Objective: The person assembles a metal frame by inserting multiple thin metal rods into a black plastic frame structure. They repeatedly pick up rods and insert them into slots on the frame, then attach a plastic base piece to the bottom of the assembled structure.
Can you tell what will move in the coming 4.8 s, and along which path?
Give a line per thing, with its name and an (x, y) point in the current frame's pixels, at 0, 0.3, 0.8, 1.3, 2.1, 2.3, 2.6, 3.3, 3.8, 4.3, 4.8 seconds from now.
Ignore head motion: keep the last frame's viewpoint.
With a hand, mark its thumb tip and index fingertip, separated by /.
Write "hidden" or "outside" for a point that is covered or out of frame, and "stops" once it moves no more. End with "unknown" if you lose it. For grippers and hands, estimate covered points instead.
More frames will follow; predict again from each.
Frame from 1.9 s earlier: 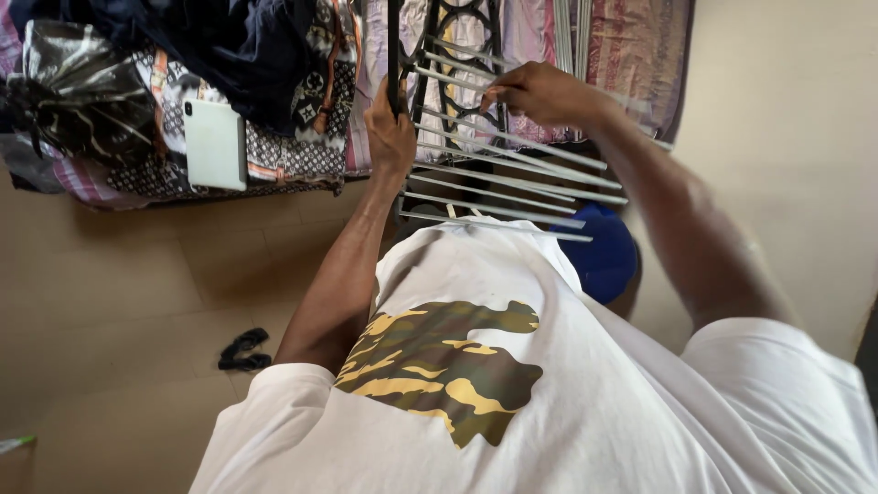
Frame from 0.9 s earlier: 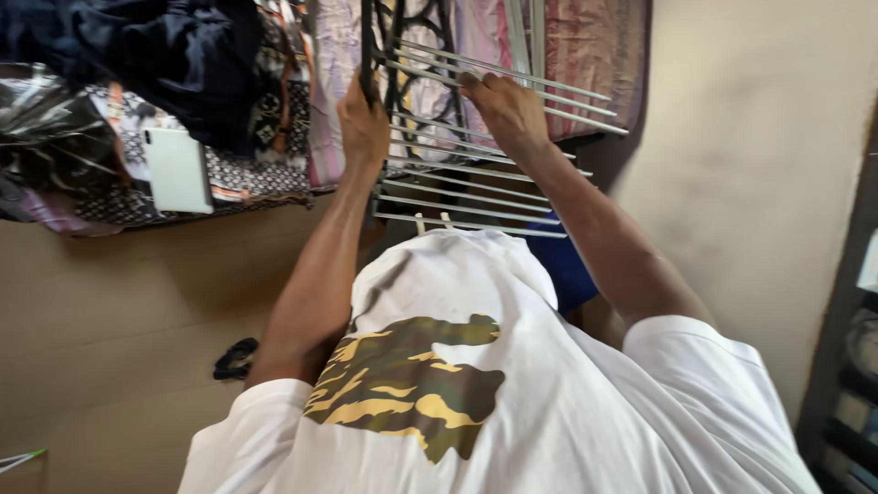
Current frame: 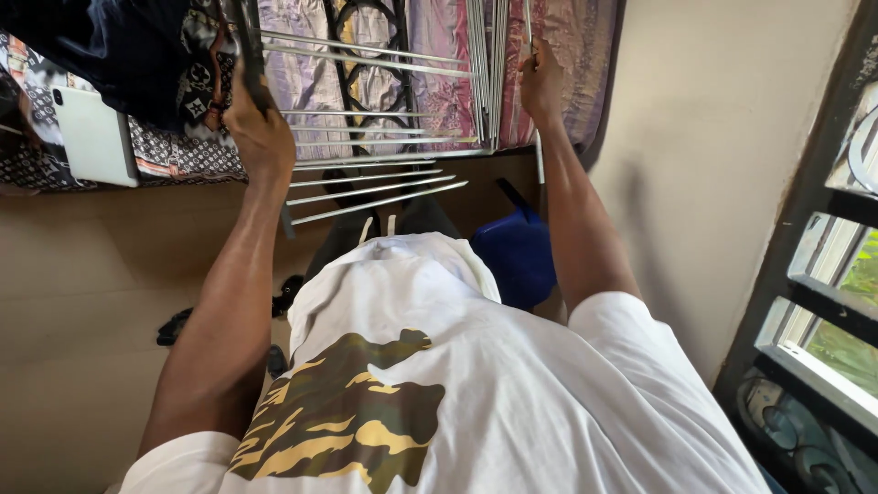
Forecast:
black plastic rack side frame: (254, 75) (283, 74) (250, 88) (274, 71) (282, 59) (287, 59) (294, 47) (324, 45) (298, 25) (268, 2) (259, 5)
thin metal rod: (534, 80) (504, 70) (480, 50) hidden hidden hidden hidden hidden hidden hidden hidden
thin metal rod: (368, 60) (375, 73) (363, 75) (409, 105) (438, 91) (435, 97) (451, 94) (466, 91) (470, 77) (493, 61) (476, 49)
thin metal rod: (364, 47) (370, 56) (358, 60) (406, 79) (435, 74) (437, 75) (439, 78) (468, 82) (436, 61) (385, 39) (379, 33)
left hand: (256, 90)/(246, 51) (280, 100)/(271, 63) (255, 111)/(247, 85) (270, 113)/(261, 76) (267, 76)/(265, 45) (270, 63)/(268, 32) (283, 68)/(280, 36) (312, 69)/(313, 41) (295, 69)/(292, 36) (273, 70)/(268, 36) (260, 66)/(248, 34)
right hand: (530, 56)/(530, 38) (501, 50)/(501, 35) (476, 10)/outside (402, 108)/(398, 94) (424, 97)/(428, 89) (423, 95)/(423, 90) (446, 94)/(442, 90) (458, 95)/(450, 81) (486, 79)/(480, 69) (497, 83)/(501, 65) (470, 38)/(463, 27)

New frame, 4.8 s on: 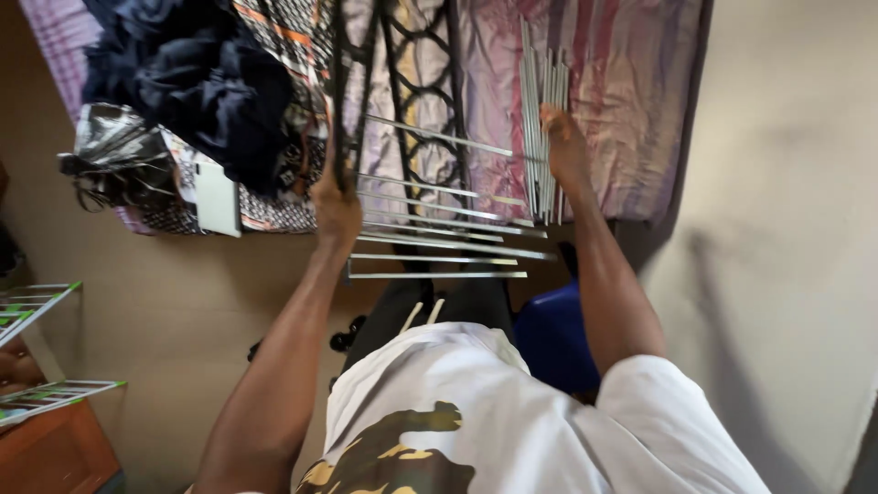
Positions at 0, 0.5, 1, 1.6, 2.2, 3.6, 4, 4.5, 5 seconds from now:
black plastic rack side frame: (351, 123) (361, 94) (364, 79) (364, 68) (371, 102) (348, 163) (359, 173) (350, 188) (321, 175)
thin metal rod: (453, 139) (482, 176) (493, 178) (501, 178) (513, 168) (595, 178) (585, 163) (533, 207) hidden
left hand: (347, 172)/(340, 146) (335, 170)/(335, 140) (334, 169)/(333, 142) (327, 161)/(327, 134) (338, 143)/(346, 123) (347, 164)/(345, 140) (366, 187)/(368, 169) (348, 196)/(341, 170) (337, 190)/(306, 147)
right hand: (550, 128)/(544, 116) (503, 175)/(498, 181) (511, 177)/(505, 183) (520, 175)/(513, 178) (529, 173)/(526, 161) (597, 177)/(593, 163) (597, 165)/(598, 149) (448, 290)/(446, 260) (443, 305)/(452, 293)

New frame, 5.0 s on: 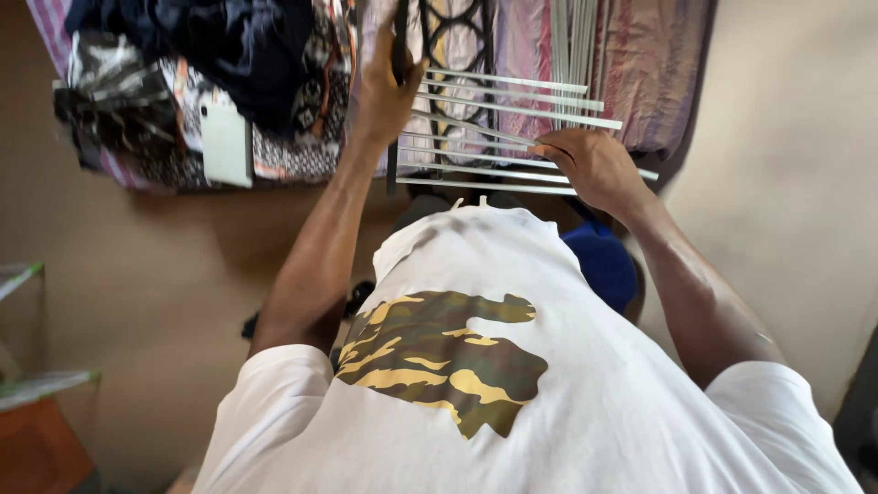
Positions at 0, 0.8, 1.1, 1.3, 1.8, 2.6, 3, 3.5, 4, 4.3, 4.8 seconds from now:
black plastic rack side frame: (402, 48) (451, 26) (459, 10) (480, 23) (538, 41) (470, 35) (450, 38) (420, 45) (419, 56) (425, 45) (464, 30)
thin metal rod: (532, 144) (529, 168) (565, 140) (584, 137) (601, 159) (662, 114) (609, 84) (611, 80) (611, 80) (611, 80) hidden
thin metal rod: hidden hidden hidden hidden hidden (549, 106) (544, 100) (528, 124) (515, 162) (537, 146) (569, 150)
thin metal rod: hidden hidden hidden hidden hidden (544, 94) (538, 87) (522, 102) (501, 146) (543, 123) (558, 121)
thin metal rod: hidden hidden hidden hidden hidden (542, 82) (532, 72) (526, 87) (494, 123) (546, 108) (558, 105)
left hand: (416, 65)/(391, 14) (454, 47)/outside (468, 27)/outside (487, 27)/outside (528, 63)/(540, 5) (471, 40)/outside (454, 52)/(440, 10) (421, 64)/(405, 10) (415, 77)/(411, 26) (422, 53)/(415, 4) (457, 50)/outside
right hand: (539, 153)/(539, 151) (542, 180)/(527, 192) (570, 162)/(569, 134) (593, 157)/(590, 129) (618, 172)/(595, 173) (653, 116)/(654, 97) (605, 89)/(619, 69) (556, 138)/(549, 120) (541, 180)/(534, 174) (553, 166)/(555, 154) (585, 171)/(587, 154)

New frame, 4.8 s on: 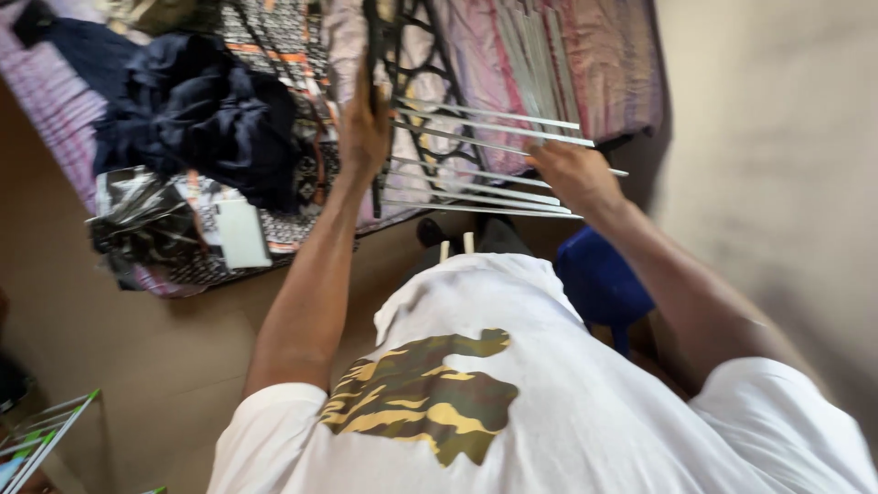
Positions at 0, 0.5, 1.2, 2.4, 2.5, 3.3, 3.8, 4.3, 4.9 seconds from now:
black plastic rack side frame: (379, 75) (416, 57) (403, 79) (312, 112) (326, 116) (313, 120) (333, 113) (331, 105) (331, 92)
thin metal rod: (512, 150) (612, 55) (558, 73) hidden hidden hidden hidden hidden hidden
thin metal rod: (494, 126) (497, 100) (497, 109) (435, 155) (455, 168) (538, 138) (521, 62) hidden hidden
thin metal rod: (488, 113) (490, 85) (483, 98) (422, 135) (422, 154) (380, 128) (411, 124) (444, 130) (458, 122)
thin metal rod: hidden hidden hidden hidden hidden hidden (421, 166) (434, 152) (437, 156)
thin metal rod: hidden hidden hidden hidden hidden hidden (424, 176) (441, 165) (442, 174)
left hand: (380, 94)/(364, 52) (420, 73)/(409, 28) (407, 104)/(389, 60) (329, 130)/(299, 101) (336, 134)/(314, 102) (316, 138)/(312, 107) (349, 143)/(322, 111) (338, 133)/(309, 103) (337, 109)/(311, 73)
right hand: (533, 164)/(529, 148) (618, 101)/(620, 82) (547, 88)/(548, 76) (471, 164)/(462, 160) (479, 176)/(471, 179) (531, 135)/(521, 139) (528, 94)/(531, 72) (459, 121)/(458, 121) (474, 130)/(473, 128)

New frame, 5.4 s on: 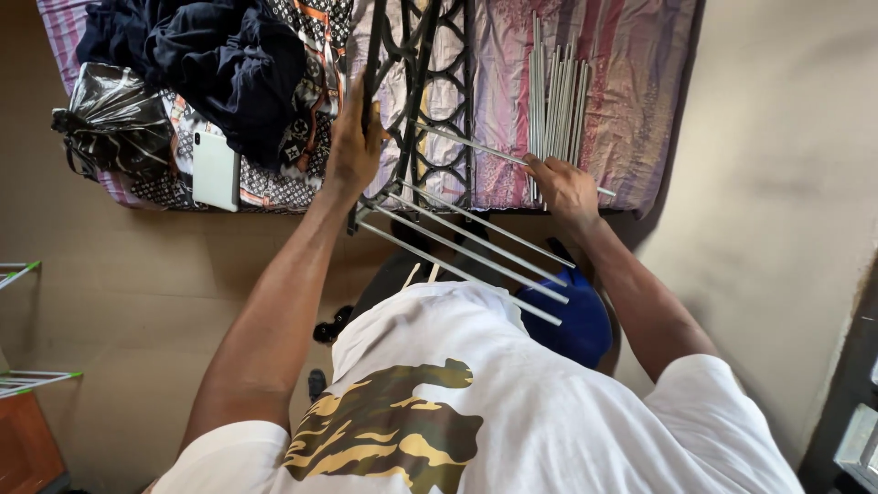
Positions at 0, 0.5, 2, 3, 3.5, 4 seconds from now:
black plastic rack side frame: (391, 96) (404, 98) (404, 118) (350, 152) (354, 148) (337, 177)
thin metal rod: (516, 159) (517, 164) (593, 130) hidden hidden hidden
thin metal rod: (487, 224) (487, 222) (484, 198) (482, 230) (502, 196) (524, 202)
thin metal rod: (477, 240) (479, 242) (478, 211) (484, 212) (488, 212) (495, 251)
left hand: (379, 112)/(369, 71) (393, 121)/(380, 78) (402, 145)/(389, 109) (352, 84)/(353, 73) (338, 57)/(356, 28) (352, 150)/(368, 86)
right hand: (529, 175)/(530, 161) (535, 176)/(530, 169) (592, 139)/(605, 118) (465, 237)/(466, 224) (485, 200)/(487, 183) (500, 201)/(503, 186)

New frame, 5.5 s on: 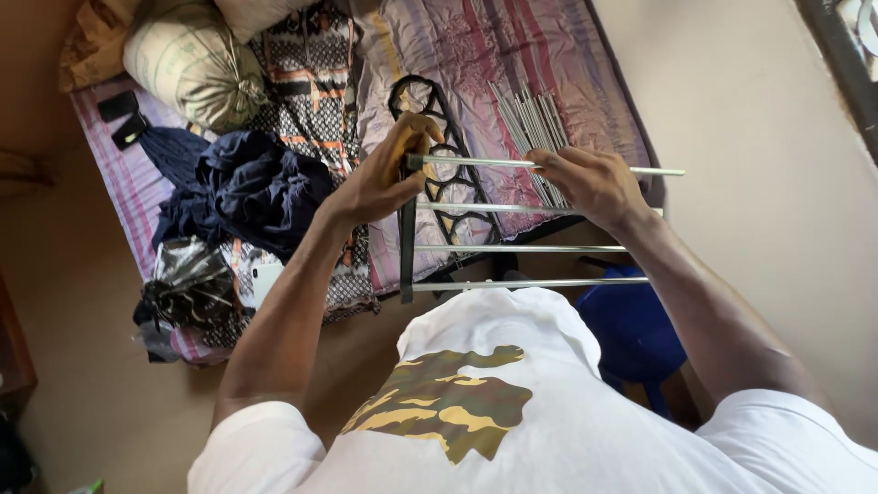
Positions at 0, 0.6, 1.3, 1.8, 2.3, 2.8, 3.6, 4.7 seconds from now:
black plastic rack side frame: (410, 206) (432, 204) (442, 221) (445, 227) (456, 218) (421, 217) (443, 231) (403, 233)
thin metal rod: (551, 165) (569, 143) (570, 148) (548, 173) (576, 127) (584, 110) (577, 165) (549, 122)
thin metal rod: (538, 210) (556, 185) (551, 190) (545, 208) (562, 173) (514, 168) (499, 161) (512, 169)
left hand: (420, 178)/(435, 141) (453, 159)/(437, 152) (461, 183)/(441, 169) (468, 187)/(449, 171) (469, 176)/(451, 162) (423, 168)/(414, 151) (418, 204)/(411, 194) (404, 188)/(388, 175)
right hand: (537, 180)/(527, 163) (537, 163)/(530, 145) (522, 172)/(507, 158) (528, 184)/(509, 178) (511, 163)/(511, 150) (573, 121)/(570, 138) (562, 158)/(567, 152) (470, 196)/(461, 186)

